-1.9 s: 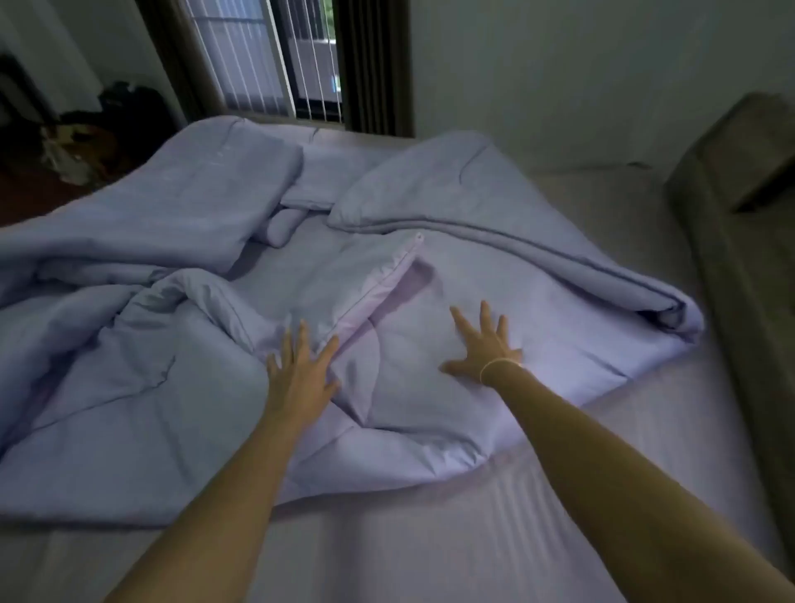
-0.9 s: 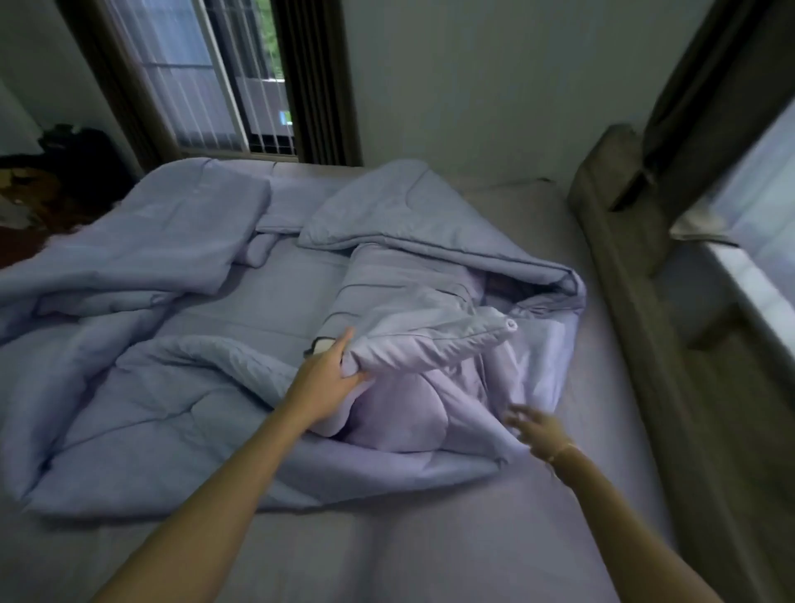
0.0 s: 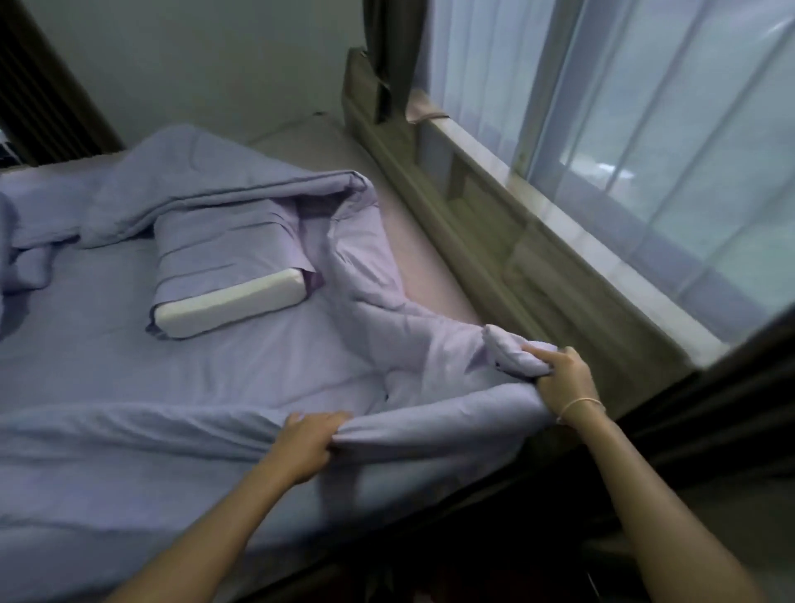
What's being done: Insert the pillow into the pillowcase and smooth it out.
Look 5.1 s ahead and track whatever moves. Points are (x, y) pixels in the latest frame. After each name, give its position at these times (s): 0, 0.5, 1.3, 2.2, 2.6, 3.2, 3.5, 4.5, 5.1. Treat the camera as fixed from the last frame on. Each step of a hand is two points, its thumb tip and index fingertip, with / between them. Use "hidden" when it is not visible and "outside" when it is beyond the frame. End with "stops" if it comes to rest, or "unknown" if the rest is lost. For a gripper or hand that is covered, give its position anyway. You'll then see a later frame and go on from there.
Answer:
lavender quilted comforter: (161, 354) (275, 375) (272, 397) (193, 412) (230, 401) stops
left hand: (330, 454)/(352, 420) (395, 578)/(396, 537) outside/(382, 601) outside (202, 576)/(207, 557) outside/(174, 566) (218, 546)/(216, 513) outside outside
right hand: (541, 370)/(520, 350) (622, 525)/(633, 514) outside/(416, 602) (347, 563)/(351, 521) (307, 566)/(317, 508) (389, 492)/(371, 441) (375, 492)/(376, 442) outside outside

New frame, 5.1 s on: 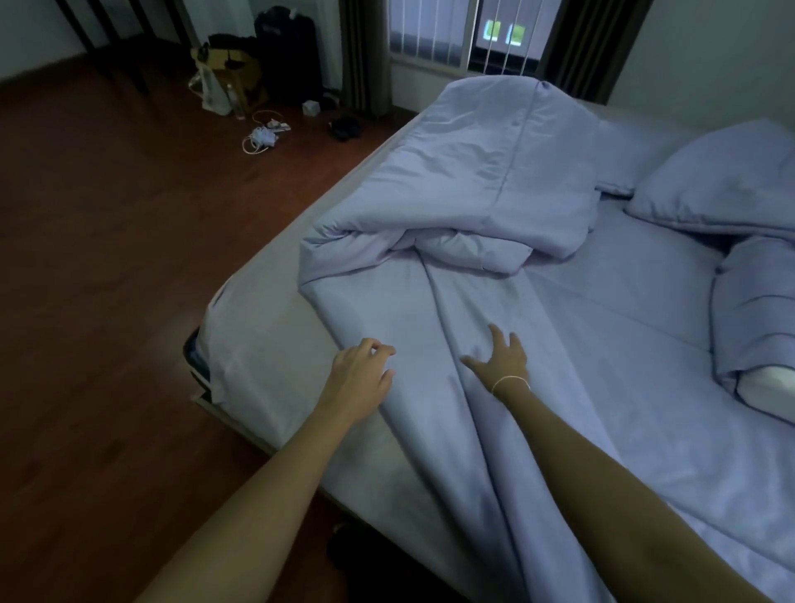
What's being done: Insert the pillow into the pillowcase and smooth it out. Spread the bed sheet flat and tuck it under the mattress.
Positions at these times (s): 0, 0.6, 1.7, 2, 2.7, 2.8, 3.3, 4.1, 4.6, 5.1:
lavender quilted comforter: (584, 298) (560, 309) (550, 355) (517, 355) (518, 350) (513, 358) (499, 331) (426, 299) (433, 298) (433, 298)
left hand: (390, 368)/(391, 350) (315, 335)/(320, 324) (338, 343)/(340, 340) (248, 376)/(253, 370) (373, 357)/(391, 330) (379, 351)/(387, 331) (269, 339)/(291, 334) (117, 247)/(139, 242) (69, 264)/(88, 234) (140, 272)/(164, 250)
right hand: (462, 359)/(493, 327) (445, 355)/(443, 352) (403, 374)/(432, 369) (392, 339)/(430, 310) (373, 402)/(384, 413) (412, 394)/(437, 394) (377, 375)/(387, 366) (159, 281)/(168, 271) (141, 292)/(173, 283) (198, 297)/(229, 289)

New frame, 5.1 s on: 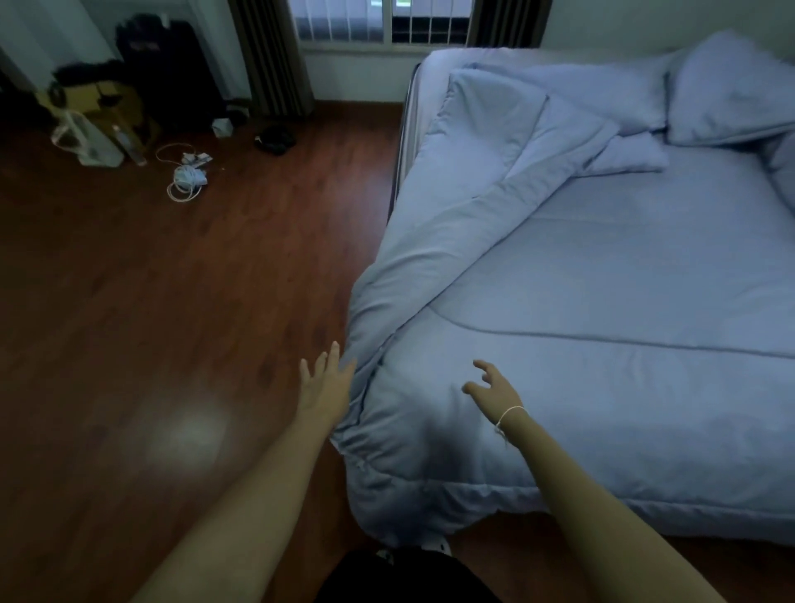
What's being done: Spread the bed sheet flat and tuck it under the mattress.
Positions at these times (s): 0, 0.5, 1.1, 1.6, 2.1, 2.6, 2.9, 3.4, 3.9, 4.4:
lavender quilted comforter: (609, 286) (609, 286) (551, 261) (504, 240) (589, 229) (589, 229) (589, 229) (589, 229) (589, 229) (585, 210)
left hand: (347, 389)/(353, 351) (388, 286)/(397, 266) (356, 227)/(365, 215) (291, 218)/(293, 212) (316, 207)/(323, 203) (338, 151)/(343, 151) (369, 116)/(376, 117) (405, 78)/(417, 67) (439, 65)/(453, 59) (449, 59)/(459, 72)
right hand: (464, 386)/(473, 361) (462, 298)/(485, 281) (410, 240)/(424, 235) (388, 240)/(403, 237) (370, 217)/(384, 217) (389, 160)/(405, 161) (411, 121)/(427, 120) (432, 86)/(452, 87) (446, 84)/(464, 91) (497, 137)/(519, 139)

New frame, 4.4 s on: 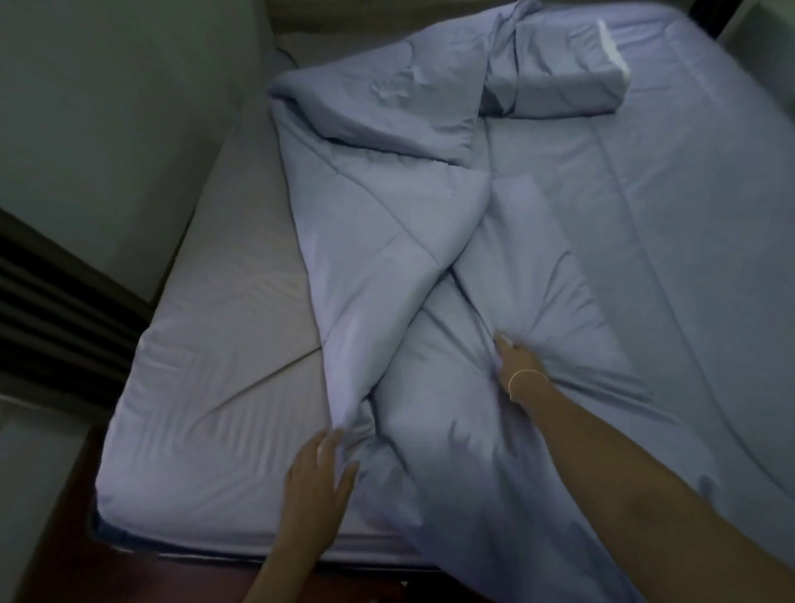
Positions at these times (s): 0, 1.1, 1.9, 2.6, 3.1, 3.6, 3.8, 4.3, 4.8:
lavender quilted comforter: (559, 274) (524, 308) (526, 316) (376, 413) (338, 376) (338, 376) (338, 376) (338, 376) (236, 363)
left hand: (358, 461)/(343, 434) (436, 394)/(454, 330) (297, 439)/(313, 369) outside outside (104, 575)/(132, 528) (148, 521)/(171, 482) (191, 461)/(230, 448) (60, 428)/(61, 439)
right hand: (498, 367)/(499, 333) (490, 422)/(529, 370) (390, 460)/(427, 421) outside outside outside/(221, 594) (224, 586)/(267, 533) (249, 522)/(283, 470) (194, 504)/(231, 458)

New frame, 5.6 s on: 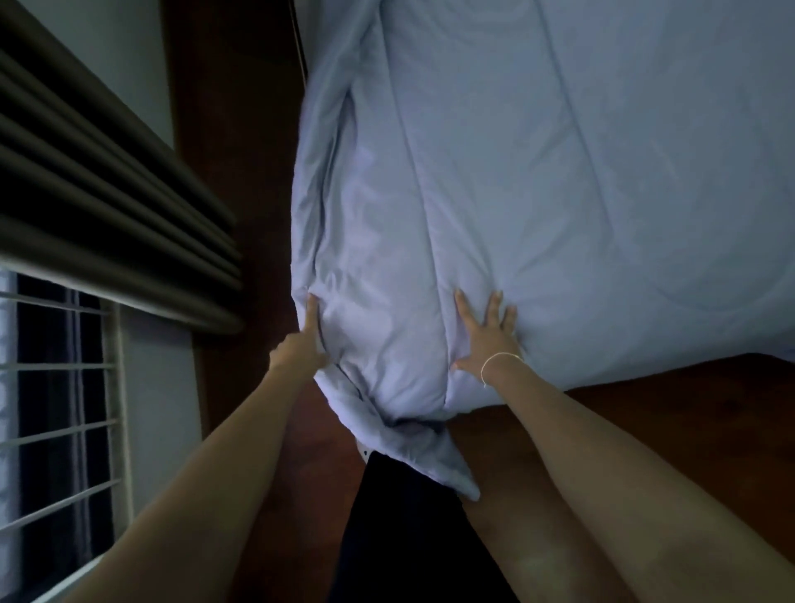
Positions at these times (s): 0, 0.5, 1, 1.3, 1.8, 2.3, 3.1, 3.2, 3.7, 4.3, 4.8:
lavender quilted comforter: (534, 187) (539, 191) (635, 86) (635, 86) (635, 86) (635, 86) (635, 86) (635, 86) outside outside outside
left hand: (326, 353)/(311, 294) (313, 333)/(308, 327) (283, 276)/(276, 237) (233, 151)/(233, 108) outside outside outside outside outside outside outside
right hand: (449, 358)/(464, 289) (458, 364)/(463, 299) (414, 298)/(425, 250) (347, 171)/(372, 125) (317, 41)/outside outside outside outside outside outside outside

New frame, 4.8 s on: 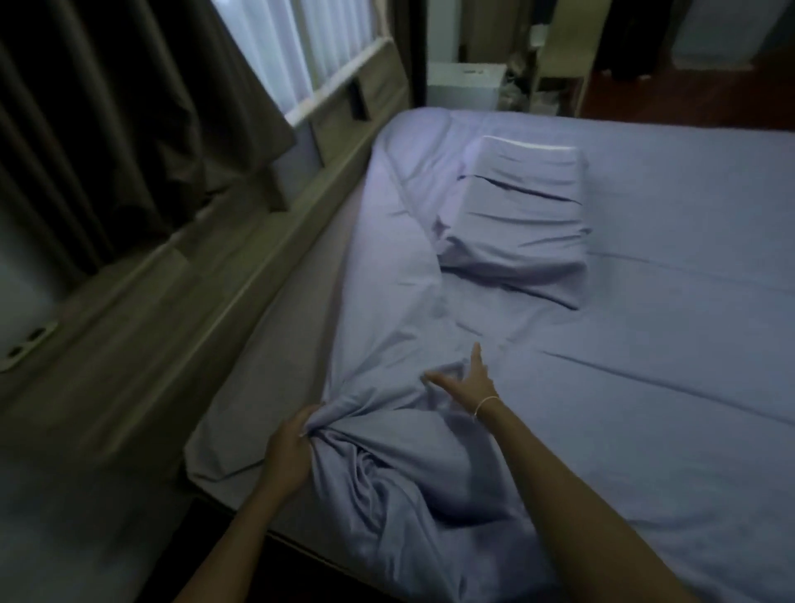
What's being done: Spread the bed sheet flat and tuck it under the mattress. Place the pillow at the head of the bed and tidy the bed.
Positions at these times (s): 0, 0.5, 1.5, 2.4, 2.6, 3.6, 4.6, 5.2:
lavender quilted comforter: (559, 342) (528, 349) (317, 375) (273, 397) (286, 407) (329, 452) (325, 397) (362, 420)
left hand: (312, 427)/(325, 407) (299, 440)/(285, 420) (55, 522)/(105, 511) (177, 481)/(160, 485) (152, 493)/(150, 502) (144, 524)/(148, 521) (149, 477)/(150, 491) (184, 529)/(186, 555)
right hand: (421, 374)/(475, 344) (367, 399)/(365, 393) (183, 514)/(210, 468) (210, 515)/(210, 507) (200, 518)/(195, 508) (295, 584)/(310, 581) (264, 481)/(279, 442) (259, 516)/(259, 477)

